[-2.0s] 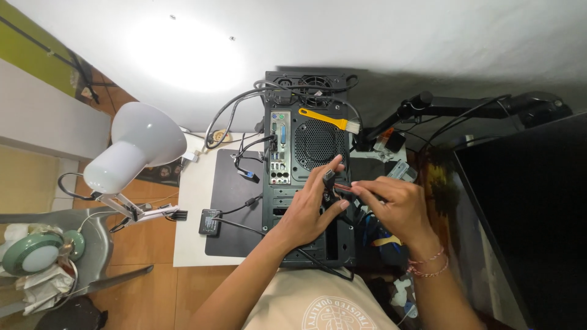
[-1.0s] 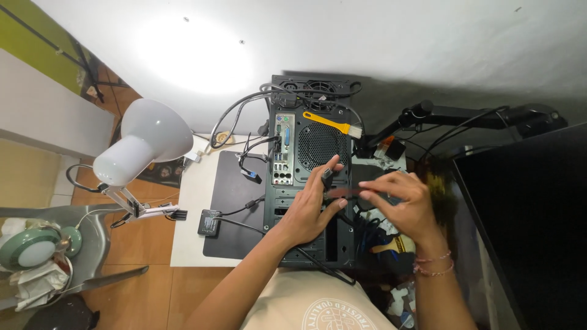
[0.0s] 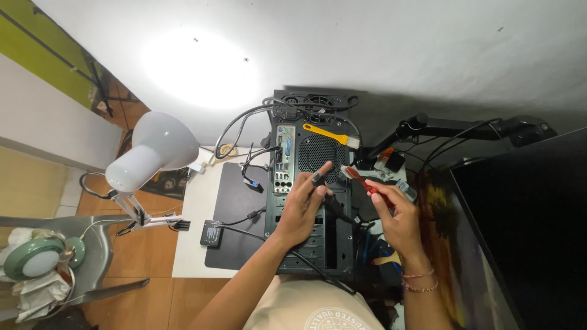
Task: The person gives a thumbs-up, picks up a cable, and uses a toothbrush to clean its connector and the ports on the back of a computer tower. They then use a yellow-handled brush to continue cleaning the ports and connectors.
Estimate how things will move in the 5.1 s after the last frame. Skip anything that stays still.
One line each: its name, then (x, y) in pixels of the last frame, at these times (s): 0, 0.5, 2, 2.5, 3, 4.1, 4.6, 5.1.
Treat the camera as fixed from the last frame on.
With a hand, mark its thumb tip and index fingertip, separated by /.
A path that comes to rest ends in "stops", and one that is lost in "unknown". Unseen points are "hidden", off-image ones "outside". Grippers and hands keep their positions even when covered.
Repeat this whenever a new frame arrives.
red toothbrush: (368, 187) (340, 226) (355, 177) (349, 190) (351, 187) (358, 184) (358, 180) (363, 186)
black HDMI cable: (331, 202) (309, 192) (312, 196) (316, 195) (314, 193) (315, 199) stops
left hand: (326, 189)/(332, 166) (296, 170)/(296, 167) (316, 187)/(325, 177) (321, 191)/(328, 182) (319, 186)/(330, 182) (328, 192)/(323, 180) (327, 192)/(321, 177) (329, 190)/(326, 174)
right hand: (373, 196)/(368, 182) (345, 227)/(342, 217) (365, 185)/(361, 171) (359, 190)/(356, 177) (359, 192)/(355, 180) (369, 194)/(364, 179) (369, 191)/(365, 176) (373, 189)/(369, 177)

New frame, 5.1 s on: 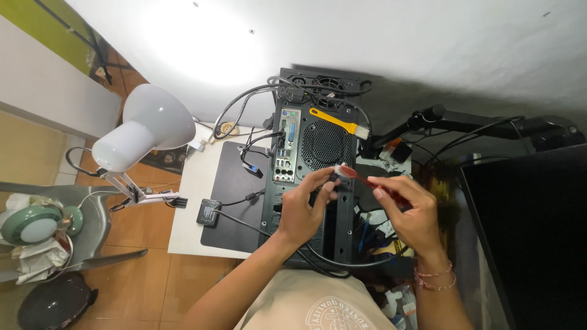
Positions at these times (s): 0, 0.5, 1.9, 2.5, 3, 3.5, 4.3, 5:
left hand: (332, 185)/(331, 168) (331, 182)/(334, 180) (328, 180)/(336, 176) (331, 182)/(338, 182) (338, 191)/(331, 180) (338, 191)/(327, 179) (337, 189)/(327, 176) (340, 193)/(323, 187)
right hand: (379, 187)/(376, 174) (366, 185)/(365, 174) (367, 184)/(365, 172) (377, 188)/(375, 174) (377, 194)/(375, 180) (374, 190)/(373, 178) (374, 191)/(371, 178) (373, 186)/(370, 178)

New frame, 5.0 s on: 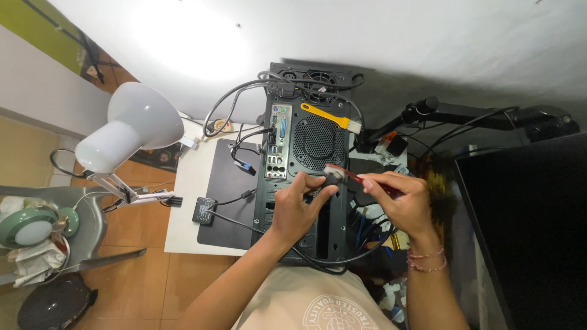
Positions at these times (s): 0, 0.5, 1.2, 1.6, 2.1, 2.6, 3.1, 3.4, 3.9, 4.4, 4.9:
black HDMI cable: (314, 192) (310, 189) (309, 188) (309, 187) (310, 186) (324, 190) (319, 184) (320, 182) (323, 180) (325, 184) (332, 168)
left hand: (333, 190)/(316, 184) (327, 184)/(311, 179) (328, 184)/(312, 182) (327, 182)/(312, 180) (325, 180)/(314, 178) (329, 189)/(322, 175) (323, 184)/(325, 168) (320, 186)/(323, 163) (325, 196)/(328, 159) (322, 206)/(333, 158) (330, 191)/(325, 156)
right hand: (366, 182)/(363, 174) (365, 184)/(363, 175) (362, 186)/(360, 173) (361, 185)/(359, 173) (361, 188)/(361, 173) (366, 183)/(367, 167) (364, 186)/(364, 172) (362, 186)/(362, 173) (362, 191)/(361, 178) (368, 192)/(366, 179) (373, 192)/(369, 180)

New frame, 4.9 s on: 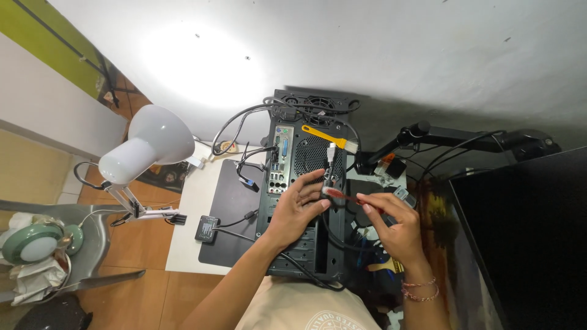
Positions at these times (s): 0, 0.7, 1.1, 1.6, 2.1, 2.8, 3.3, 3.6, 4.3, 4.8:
red toothbrush: (358, 200) (349, 208) (353, 200) (348, 208) (349, 210) (351, 197) (350, 202) (351, 200) (356, 204) (357, 201)
black HDMI cable: (328, 181) (326, 193) (325, 190) (326, 193) (325, 192) (326, 185) (326, 185) (327, 185) (325, 187) (323, 191)
left hand: (326, 202)/(321, 170) (331, 212)/(324, 189) (332, 212)/(324, 187) (332, 214)/(326, 189) (329, 211)/(325, 184) (323, 206)/(326, 179) (324, 203)/(325, 176) (324, 205)/(326, 178) (324, 204)/(326, 182) (328, 211)/(321, 190)

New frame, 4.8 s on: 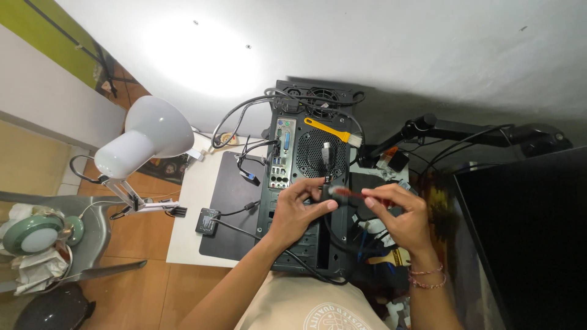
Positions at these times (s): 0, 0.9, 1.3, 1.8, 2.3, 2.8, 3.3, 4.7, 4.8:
red toothbrush: (362, 196) (356, 192) (349, 201) (348, 199) (356, 191) (364, 191) (362, 192) (365, 183) (365, 183)
left hand: (333, 207)/(326, 185) (320, 192)/(328, 178) (317, 193)/(328, 180) (317, 192)/(325, 179) (317, 188)/(328, 175) (334, 207)/(325, 189) (337, 207)/(310, 193) (333, 202)/(323, 176) (331, 201)/(324, 174)
right hand: (366, 204)/(364, 194) (360, 198)/(359, 187) (356, 199)/(356, 188) (356, 200)/(355, 189) (363, 197)/(362, 186) (370, 204)/(368, 192) (366, 206)/(364, 194) (368, 189)/(367, 179) (368, 186)/(367, 177)

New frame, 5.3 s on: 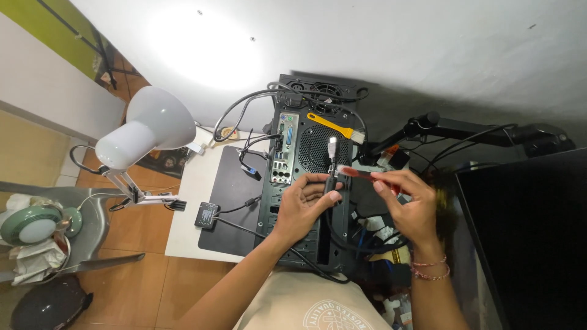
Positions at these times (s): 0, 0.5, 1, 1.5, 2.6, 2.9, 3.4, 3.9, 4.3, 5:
red toothbrush: (371, 179) (357, 194) (355, 194) (381, 186) (352, 182) (357, 181) (370, 185) (370, 186) (361, 183) (359, 183)
black HDMI cable: (331, 182) (330, 183) (331, 183) (321, 187) (325, 209) (326, 212) (327, 215) (331, 223) (332, 220) (331, 212)
left hand: (335, 197)/(330, 179) (333, 192)/(335, 171) (334, 193)/(335, 172) (329, 192)/(319, 181) (328, 194)/(331, 185) (331, 195)/(333, 183) (331, 197)/(334, 180) (336, 203)/(339, 191) (338, 203)/(341, 194) (337, 196)/(337, 190)
right hand: (375, 182)/(374, 173) (367, 199)/(362, 188) (367, 199)/(363, 189) (384, 200)/(379, 189) (363, 189)/(360, 176) (370, 189)/(367, 174) (376, 189)/(375, 178) (376, 186)/(373, 178) (375, 186)/(372, 177) (371, 184)/(370, 178)

